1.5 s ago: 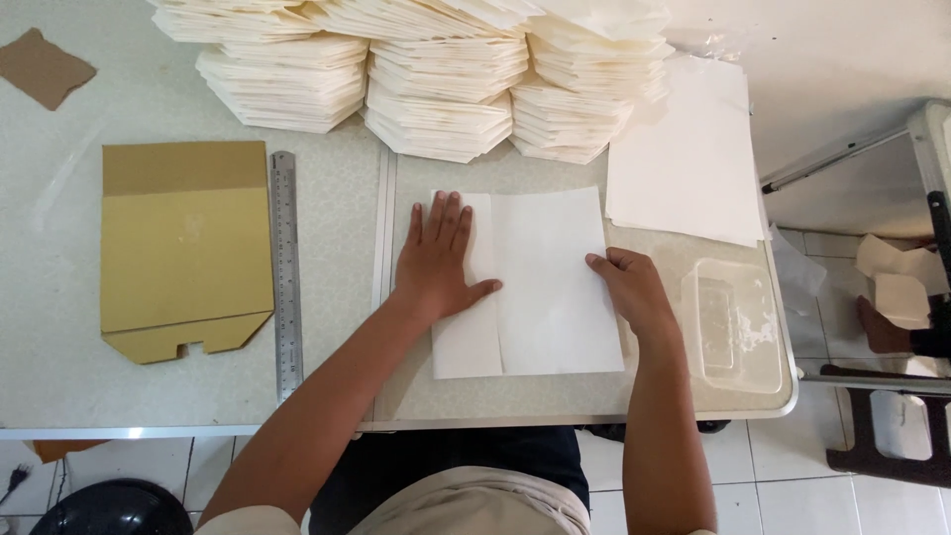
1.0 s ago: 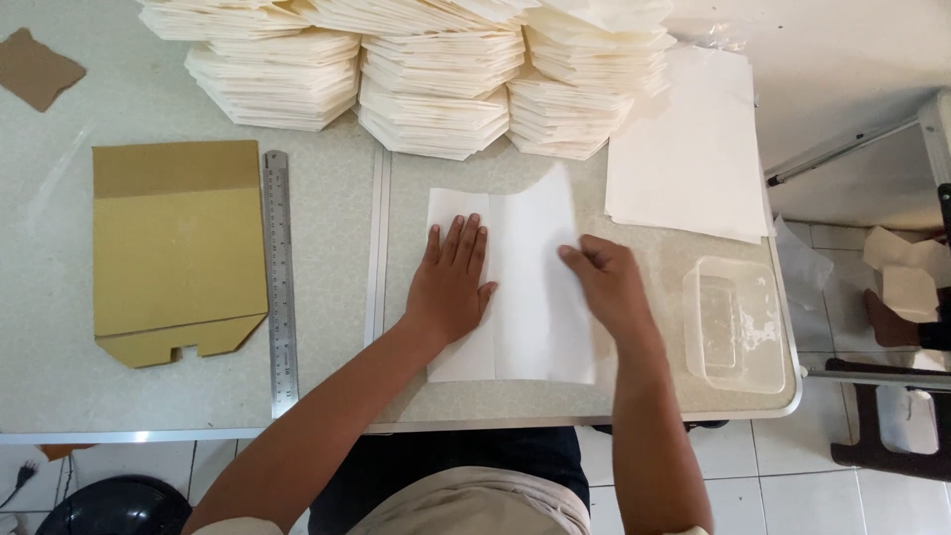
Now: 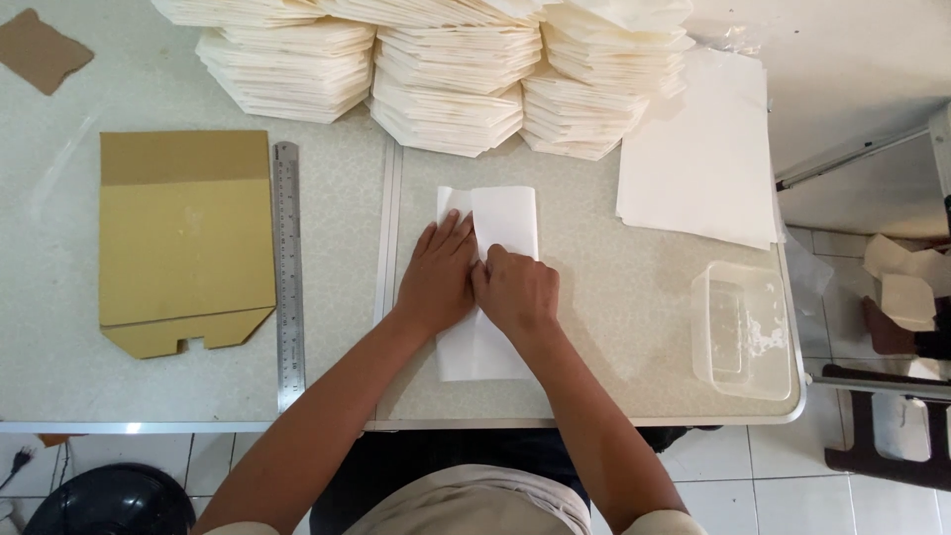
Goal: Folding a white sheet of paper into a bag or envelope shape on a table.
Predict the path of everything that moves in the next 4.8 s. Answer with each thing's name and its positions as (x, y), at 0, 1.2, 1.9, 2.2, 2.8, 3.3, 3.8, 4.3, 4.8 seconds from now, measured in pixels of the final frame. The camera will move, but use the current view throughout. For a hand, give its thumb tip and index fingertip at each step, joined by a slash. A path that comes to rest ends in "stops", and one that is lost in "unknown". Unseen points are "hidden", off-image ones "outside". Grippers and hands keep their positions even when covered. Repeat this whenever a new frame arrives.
left hand: (474, 270)/(475, 235) (476, 267)/(477, 232) (480, 273)/(479, 235) (487, 276)/(485, 233) (490, 299)/(485, 229) (491, 311)/(487, 232) (482, 351)/(488, 235) (461, 369)/(480, 247) (463, 361)/(481, 247)
right hand: (486, 269)/(496, 286) (505, 260)/(500, 238) (493, 267)/(487, 222) (487, 272)/(484, 224) (483, 282)/(485, 225) (482, 285)/(485, 225) (495, 345)/(492, 239) (525, 382)/(502, 260) (525, 363)/(498, 254)

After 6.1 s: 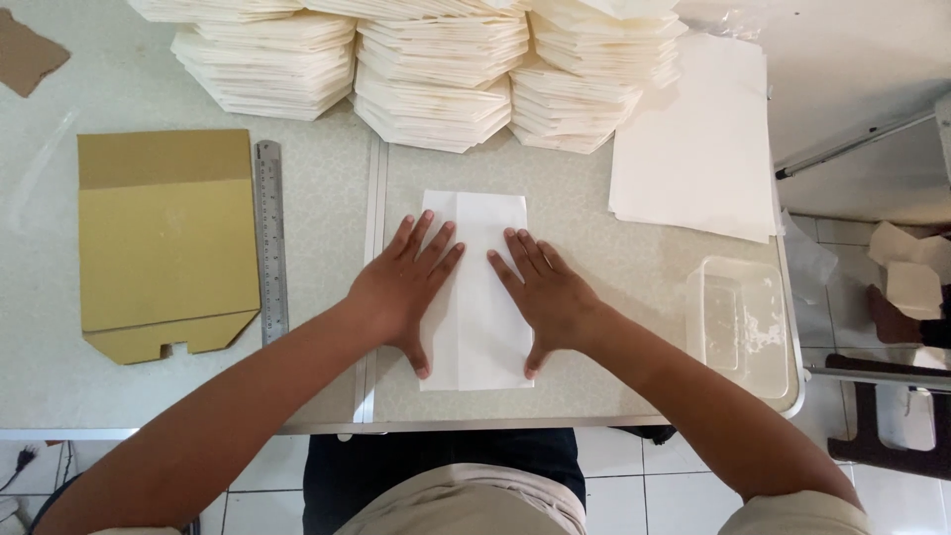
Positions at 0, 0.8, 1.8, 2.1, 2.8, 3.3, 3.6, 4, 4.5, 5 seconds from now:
left hand: (430, 383)/(463, 253) (426, 323)/(456, 254) (430, 318)/(441, 235) (425, 314)/(431, 239) (429, 320)/(436, 218) (422, 271)/(433, 218) (421, 238)/(431, 219) (419, 212)/(429, 210) (502, 314)/(481, 254) (507, 322)/(480, 256)
right hand: (526, 383)/(490, 260) (525, 326)/(494, 258) (525, 312)/(507, 257) (524, 314)/(524, 252) (526, 317)/(516, 241) (525, 257)/(523, 231) (522, 235)/(525, 230) (523, 216)/(522, 212) (507, 295)/(537, 233) (507, 212)/(540, 169)

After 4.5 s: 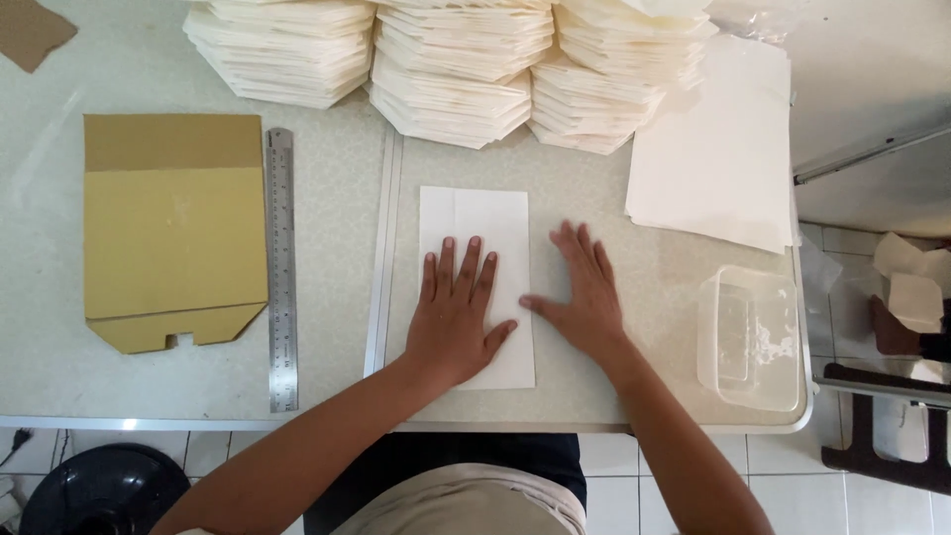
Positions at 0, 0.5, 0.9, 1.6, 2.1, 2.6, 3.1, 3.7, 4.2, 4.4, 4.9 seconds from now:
white sheet of paper: (475, 288) (474, 290) (476, 291) (473, 289) (470, 274) (469, 274) (482, 314) (484, 311) (482, 314) (481, 318) (477, 322)
left hand: (515, 318)/(495, 257) (519, 327)/(494, 258) (509, 316)/(494, 259) (497, 304)/(489, 254) (507, 258)/(519, 223) (507, 258)/(511, 218) (527, 314)/(524, 254) (496, 352)/(494, 282) (454, 399)/(446, 321) (435, 416)/(430, 345) (438, 418)/(431, 367)
right hand: (519, 299)/(551, 236) (522, 213)/(557, 171) (520, 212)/(561, 174) (518, 271)/(548, 226) (511, 283)/(548, 229) (490, 370)/(534, 273) (513, 286)/(506, 241) (496, 271)/(494, 225) (498, 267)/(499, 221) (500, 267)/(501, 221) (514, 259)/(520, 223)

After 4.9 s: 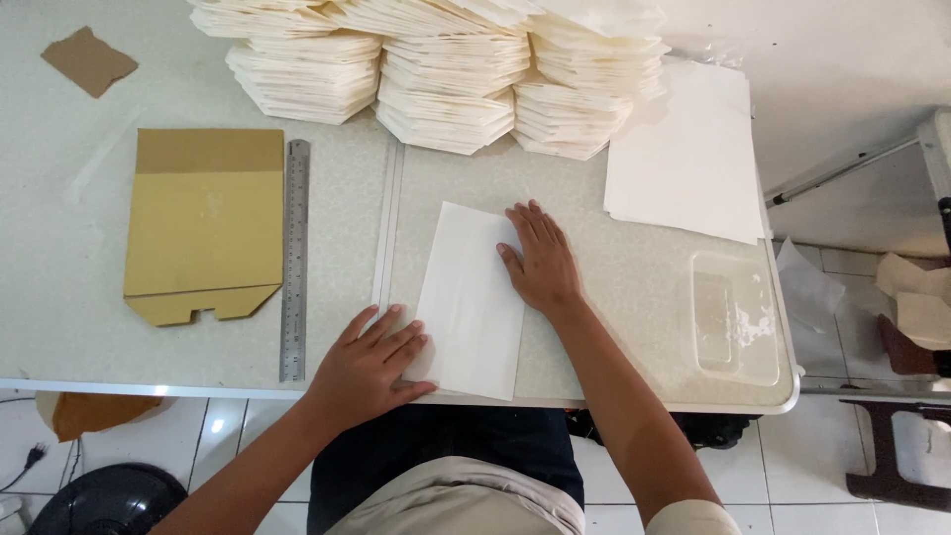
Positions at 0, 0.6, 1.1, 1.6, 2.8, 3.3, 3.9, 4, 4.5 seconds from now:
white sheet of paper: (470, 300) (477, 267) (448, 230) stops
left hand: (433, 386)/(427, 340) (461, 348)/(461, 322) (444, 298)/(440, 271) (452, 292)/(443, 268) (447, 297)/(438, 272) (445, 296)/(439, 272) stops
right hand: (503, 245)/(508, 215) (512, 238)/(515, 211) (459, 301)/(458, 259) (465, 288)/(456, 258) (476, 292)/(473, 259) (467, 293)/(464, 265) stops

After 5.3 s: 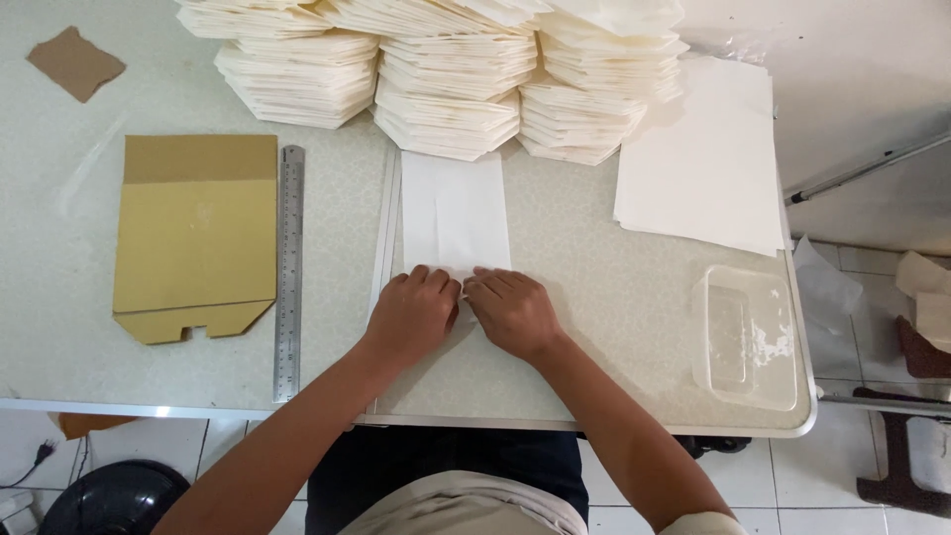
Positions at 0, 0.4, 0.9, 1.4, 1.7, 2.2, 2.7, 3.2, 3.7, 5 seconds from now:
left hand: (451, 305)/(446, 294) (462, 294)/(457, 282) (464, 275)/(458, 282) (467, 259)/(461, 267) (466, 277)/(462, 273) (462, 323)/(458, 291) (459, 334)/(459, 293) (460, 314)/(471, 297) (472, 275)/(477, 277) (467, 308)/(462, 301)
right hand: (466, 295)/(465, 292) (477, 292)/(475, 292) (477, 306)/(493, 271) (488, 310)/(487, 307) (478, 325)/(482, 309) (495, 331)/(490, 324) (478, 322)/(480, 314) (477, 306)/(477, 303) (481, 319)/(528, 263) (494, 303)/(487, 294)

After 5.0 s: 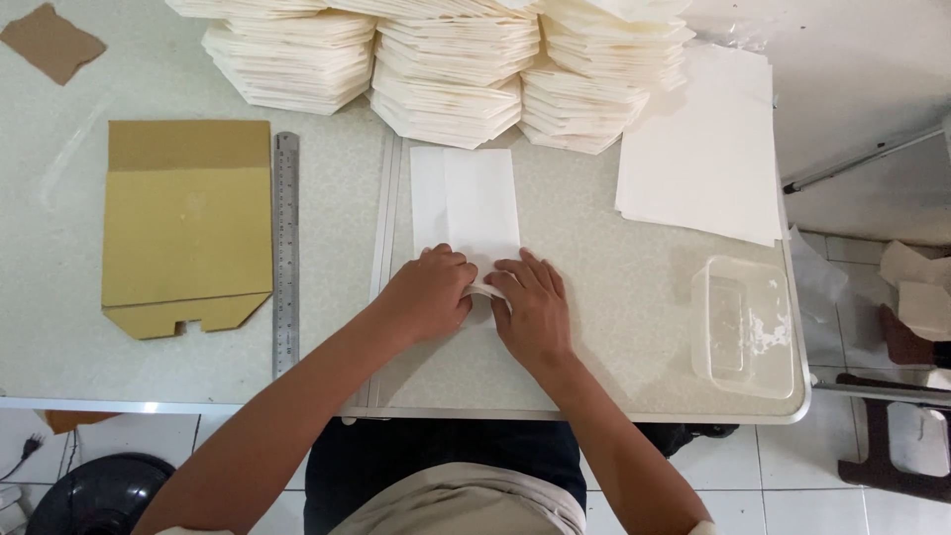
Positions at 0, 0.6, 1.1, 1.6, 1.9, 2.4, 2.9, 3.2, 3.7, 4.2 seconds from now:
white sheet of paper: (465, 233) (463, 239) (447, 238) (431, 262) (433, 262) (433, 261) (431, 263) (429, 263) (421, 255) (422, 249)
left hand: (470, 299)/(464, 291) (478, 265)/(465, 277) (474, 256)/(467, 260) (482, 267)/(477, 267) (483, 268)/(477, 257) (474, 262)/(472, 254) (464, 256)/(463, 261) (457, 254)/(459, 269) (449, 255)/(454, 263) (454, 251)/(462, 261)
right hand: (496, 294)/(489, 285) (489, 308)/(528, 258) (512, 306)/(546, 274) (532, 291)/(541, 252) (530, 288)/(539, 253) (525, 285)/(537, 250) (534, 280)/(538, 246) (534, 283)/(532, 247) (523, 282)/(524, 263) (524, 287)/(502, 264)

